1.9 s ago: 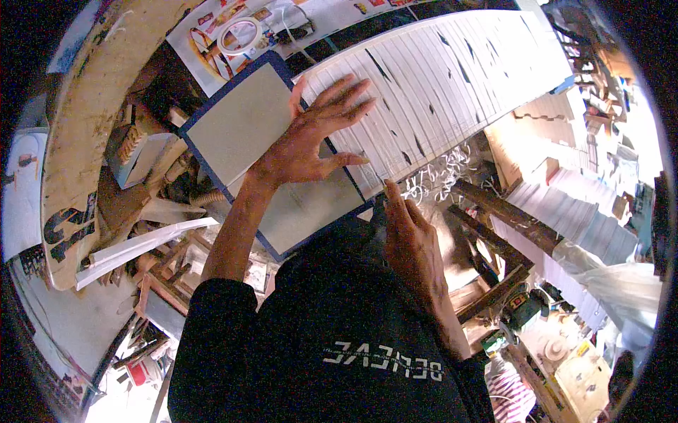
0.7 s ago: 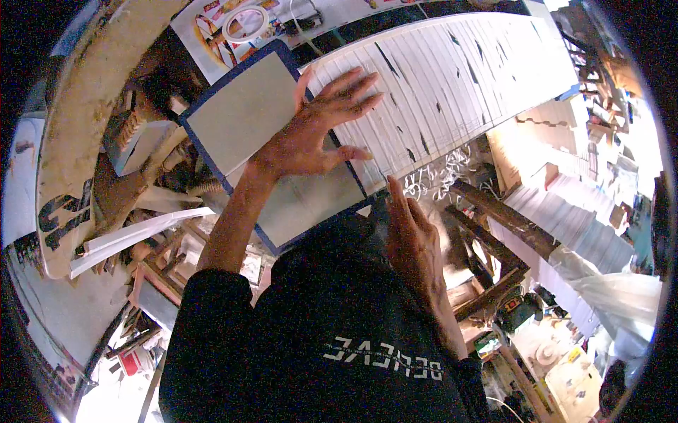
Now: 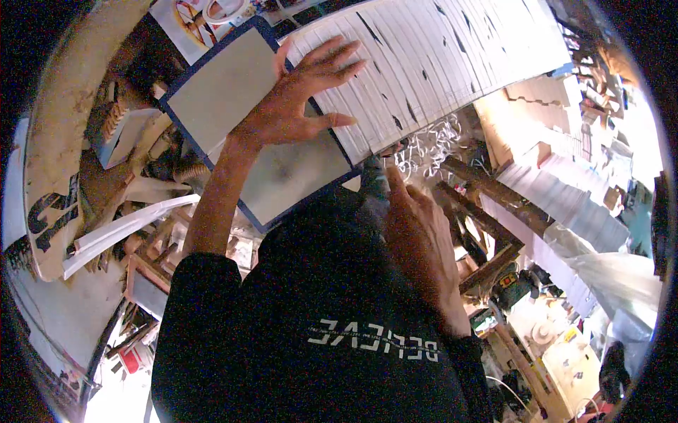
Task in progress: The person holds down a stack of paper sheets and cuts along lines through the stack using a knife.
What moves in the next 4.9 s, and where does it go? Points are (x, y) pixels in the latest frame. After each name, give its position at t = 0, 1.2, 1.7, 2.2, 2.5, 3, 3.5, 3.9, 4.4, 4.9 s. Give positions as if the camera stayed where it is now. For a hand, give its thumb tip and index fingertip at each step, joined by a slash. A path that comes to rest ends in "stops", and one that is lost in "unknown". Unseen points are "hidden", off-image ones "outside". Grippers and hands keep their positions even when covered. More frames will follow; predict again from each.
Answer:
utility knife with pale yellow handle: (385, 166) (377, 179) (497, 144) (552, 131) (572, 127) (609, 91) (590, 35) hidden outside hidden
left hand: (353, 123)/(365, 67) (345, 139)/(363, 68) (438, 150)/(453, 94) unknown
right hand: (398, 210)/(393, 175) (392, 222)/(386, 186) (426, 226)/(431, 233) (455, 195)/(458, 204) (567, 132)/(566, 131) (618, 103)/(617, 103) unknown

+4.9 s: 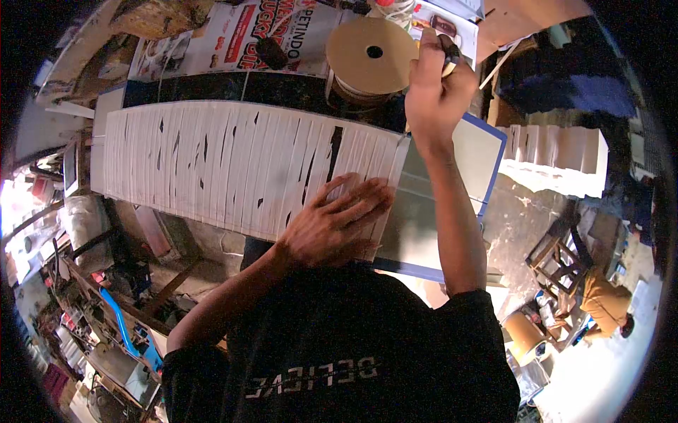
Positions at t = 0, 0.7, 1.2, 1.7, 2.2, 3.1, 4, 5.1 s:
utility knife with pale yellow handle: (423, 104) (433, 87) (487, 123) (419, 121) (411, 114) (403, 104) (403, 112) (399, 108)
right hand: (429, 40)/(419, 63) (405, 99)/(436, 85) (493, 58)/(482, 87) (439, 34)/(442, 89) (426, 27)/(412, 44) (415, 23)/(405, 36) (426, 23)/(412, 46) (422, 23)/(406, 21)

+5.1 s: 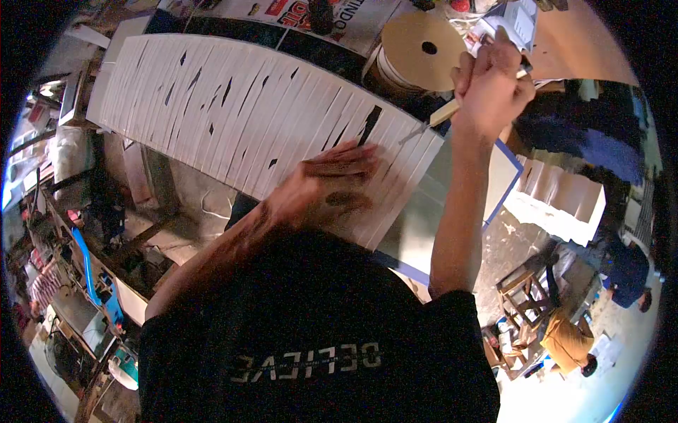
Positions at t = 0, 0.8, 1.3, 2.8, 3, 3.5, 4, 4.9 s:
utility knife with pale yellow handle: (450, 108) (497, 91) (467, 87) (440, 119) (433, 116) (442, 80) (474, 78) (429, 74)
left hand: (361, 209)/(370, 184) (362, 207)/(374, 168) (365, 209)/(383, 174) (366, 209)/(383, 174) (367, 206)/(383, 172) (366, 206)/(382, 174) (362, 199)/(379, 164) (359, 194)/(368, 153)
right hand: (501, 41)/(484, 33) (472, 72)/(479, 86) (449, 113)/(448, 79) (491, 49)/(465, 69) (476, 44)/(458, 76) (458, 25)/(446, 47) (526, 34)/(506, 32) (450, 9)/(430, 33)

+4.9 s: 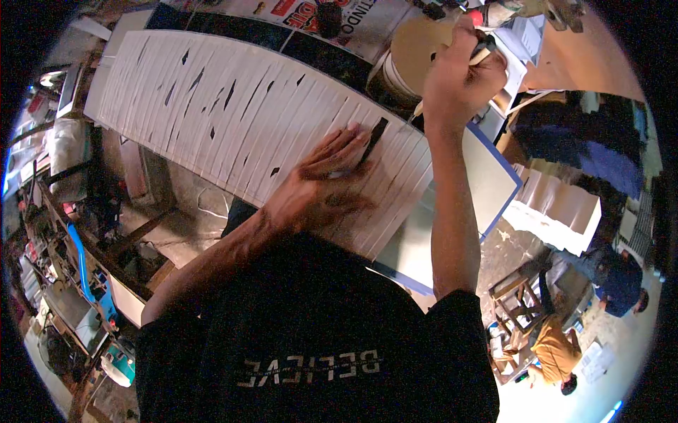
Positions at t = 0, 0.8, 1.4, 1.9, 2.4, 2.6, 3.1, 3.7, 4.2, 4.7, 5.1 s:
utility knife with pale yellow handle: (440, 91) (440, 86) (438, 78) (465, 88) (419, 97) (419, 91) (424, 84) (419, 93) (411, 92) (407, 79) (418, 68)
left hand: (361, 207)/(372, 166) (363, 209)/(369, 171) (341, 213)/(366, 174) (346, 226)/(370, 174) (344, 227)/(366, 177) unknown
right hand: (467, 25)/(444, 49) (460, 24)/(443, 43) (454, 18)/(441, 27) (517, 14)/(496, 48) (452, 20)/(437, 55) (449, 27)/(429, 46) (449, 18)/(433, 33) (464, 11)/(450, 56) (451, 13)/(440, 52) (435, 4)/(418, 28) outside/(418, 29)

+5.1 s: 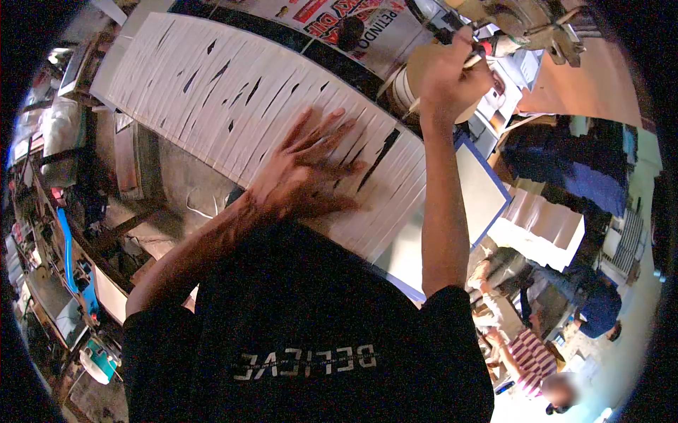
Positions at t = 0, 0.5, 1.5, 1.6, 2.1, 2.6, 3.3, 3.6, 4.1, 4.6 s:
utility knife with pale yellow handle: (434, 91) (441, 93) (424, 86) (426, 86) (437, 77) (416, 81) (416, 78) (421, 75) (399, 81) (396, 75)
left hand: (353, 210)/(363, 168) (343, 184)/(349, 161) (340, 189)/(348, 162) (339, 188)/(347, 161) (334, 177)/(345, 154) (331, 177)/(342, 156) (332, 173)/(343, 149) (330, 169)/(342, 150) (323, 160)/(333, 143) (324, 161)/(330, 144)
right hand: (461, 34)/(439, 56) (497, 29)/(471, 53) (457, 25)/(433, 45) (460, 26)/(435, 47) (482, 18)/(457, 39) (462, 16)/(441, 43) (436, 16)/(420, 40) (445, 19)/(433, 38) (437, 12)/(422, 49) (412, 6)/(401, 32)

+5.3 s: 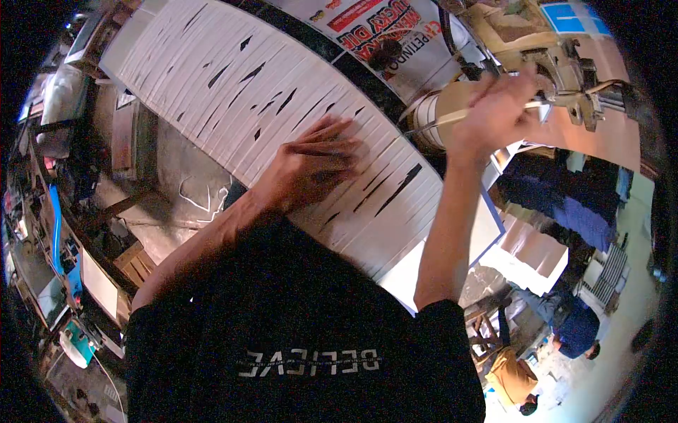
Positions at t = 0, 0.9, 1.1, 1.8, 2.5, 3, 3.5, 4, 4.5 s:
utility knife with pale yellow handle: (461, 114) (432, 108) (433, 107) (432, 104) (420, 100) (423, 96) (423, 97) (418, 94) (422, 89)
left hand: (355, 177)/(362, 162) (349, 177)/(351, 168) (353, 177)/(355, 168) (342, 159)/(353, 134) (342, 162)/(335, 92) (343, 164)/(341, 95) (344, 163)/(340, 99) (346, 164)/(341, 100) (348, 164)/(342, 106)
right hand: (526, 71)/(504, 88) (482, 52)/(462, 75) (472, 43)/(452, 68) (494, 45)/(475, 91) (466, 36)/(446, 63) (465, 37)/(449, 46) (468, 36)/(452, 66) (463, 32)/(440, 53) (458, 31)/(441, 62)

